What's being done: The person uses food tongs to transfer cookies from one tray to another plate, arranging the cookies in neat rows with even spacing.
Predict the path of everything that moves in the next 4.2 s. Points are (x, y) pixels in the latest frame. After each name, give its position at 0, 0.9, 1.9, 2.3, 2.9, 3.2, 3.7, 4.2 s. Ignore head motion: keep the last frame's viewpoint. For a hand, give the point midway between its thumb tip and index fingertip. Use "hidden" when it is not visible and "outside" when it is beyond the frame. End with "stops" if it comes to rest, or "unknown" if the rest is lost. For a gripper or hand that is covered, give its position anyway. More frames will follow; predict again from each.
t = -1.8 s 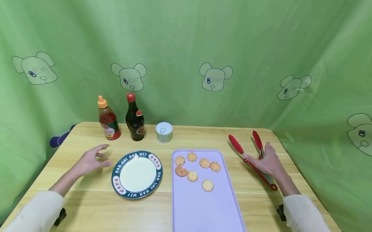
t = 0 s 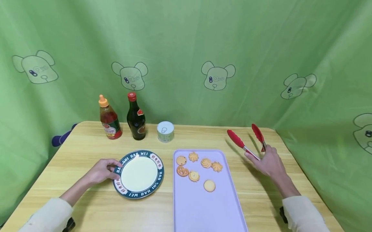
red-tipped metal food tongs: (254, 151) (242, 155) (231, 164) (230, 164) (228, 163) (222, 157) (200, 153) (180, 152)
swirl butter cookie: (206, 163) (206, 163) (206, 163) (206, 163) (205, 158) (199, 153) (177, 150) (158, 149)
right hand: (263, 152) (251, 157) (241, 164) (240, 166) (238, 164) (232, 159) (210, 154) (190, 153)

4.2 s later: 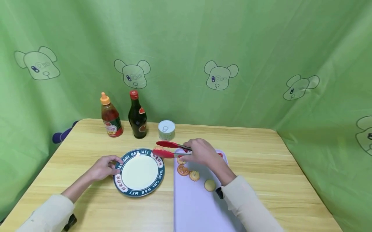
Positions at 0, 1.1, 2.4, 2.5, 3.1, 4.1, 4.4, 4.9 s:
red-tipped metal food tongs: (181, 151) (156, 160) (184, 162) (187, 163) (211, 172) (222, 180) (222, 179) (220, 172)
swirl butter cookie: (159, 148) (135, 161) stops
pale scalloped round cookie: (194, 175) (194, 175) (194, 175) (194, 175) (194, 175) (194, 175) (195, 173) (194, 166)
right hand: (191, 152) (166, 162) (194, 163) (199, 163) (223, 172) (232, 181) (233, 179) (232, 173)

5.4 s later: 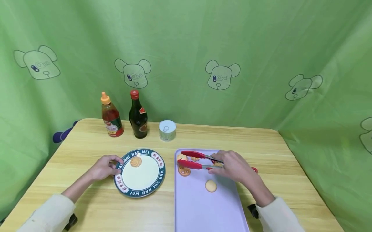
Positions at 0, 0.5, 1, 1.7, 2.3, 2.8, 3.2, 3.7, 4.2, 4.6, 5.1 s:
red-tipped metal food tongs: (207, 162) (187, 158) (174, 160) (171, 162) (187, 162) (208, 159) (216, 161) stops
pale scalloped round cookie: (182, 157) (162, 156) (151, 158) (148, 161) stops
right hand: (219, 164) (198, 159) (185, 161) (182, 162) (198, 162) (220, 161) (227, 162) (229, 163) (229, 165) stops

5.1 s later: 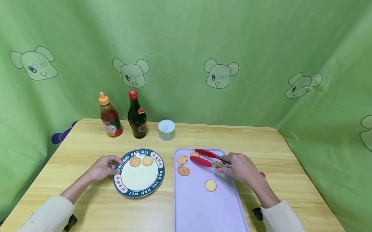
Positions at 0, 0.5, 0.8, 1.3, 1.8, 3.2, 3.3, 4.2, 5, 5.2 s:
red-tipped metal food tongs: (217, 162) (211, 159) (198, 157) (176, 159) (158, 166) (157, 170) (162, 169) (199, 162) (204, 162) (204, 161)
star-shaped piped cookie: (195, 155) (187, 152) (175, 152) (152, 156) (135, 165) (128, 173) stops
right hand: (229, 166) (223, 161) (211, 160) (187, 160) (170, 167) (170, 171) (175, 169) (211, 163) (217, 167) (216, 167)

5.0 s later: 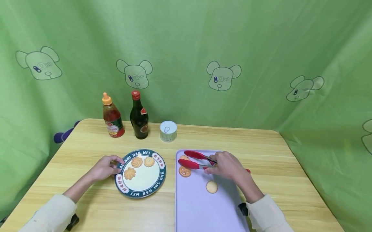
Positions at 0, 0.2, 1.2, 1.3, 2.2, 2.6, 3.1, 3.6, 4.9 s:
red-tipped metal food tongs: (206, 163) (205, 163) (199, 159) (196, 158) (166, 168) (163, 172) (164, 173) (187, 165) (210, 176)
round chocolate chip cookie: (184, 159) (185, 158) (176, 154) (174, 153) (145, 166) (142, 171) stops
right hand: (218, 169) (218, 168) (209, 161) (207, 160) (179, 169) (176, 172) (177, 173) (198, 167) (220, 177)

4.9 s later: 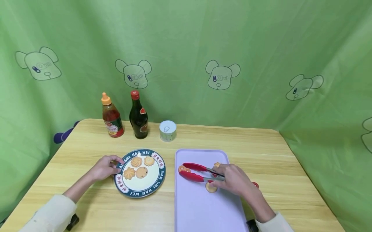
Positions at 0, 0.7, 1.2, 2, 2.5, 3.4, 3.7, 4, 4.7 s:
red-tipped metal food tongs: (210, 175) (205, 169) (189, 165) (177, 170) (178, 170) (213, 172) (226, 172) (237, 173) (240, 176)
brown pretzel-shaped cookie: (184, 169) (180, 164) (166, 161) (155, 169) stops
right hand: (220, 176) (216, 171) (200, 167) (189, 172) (192, 172) (225, 173) (238, 172) (246, 174) (252, 179)

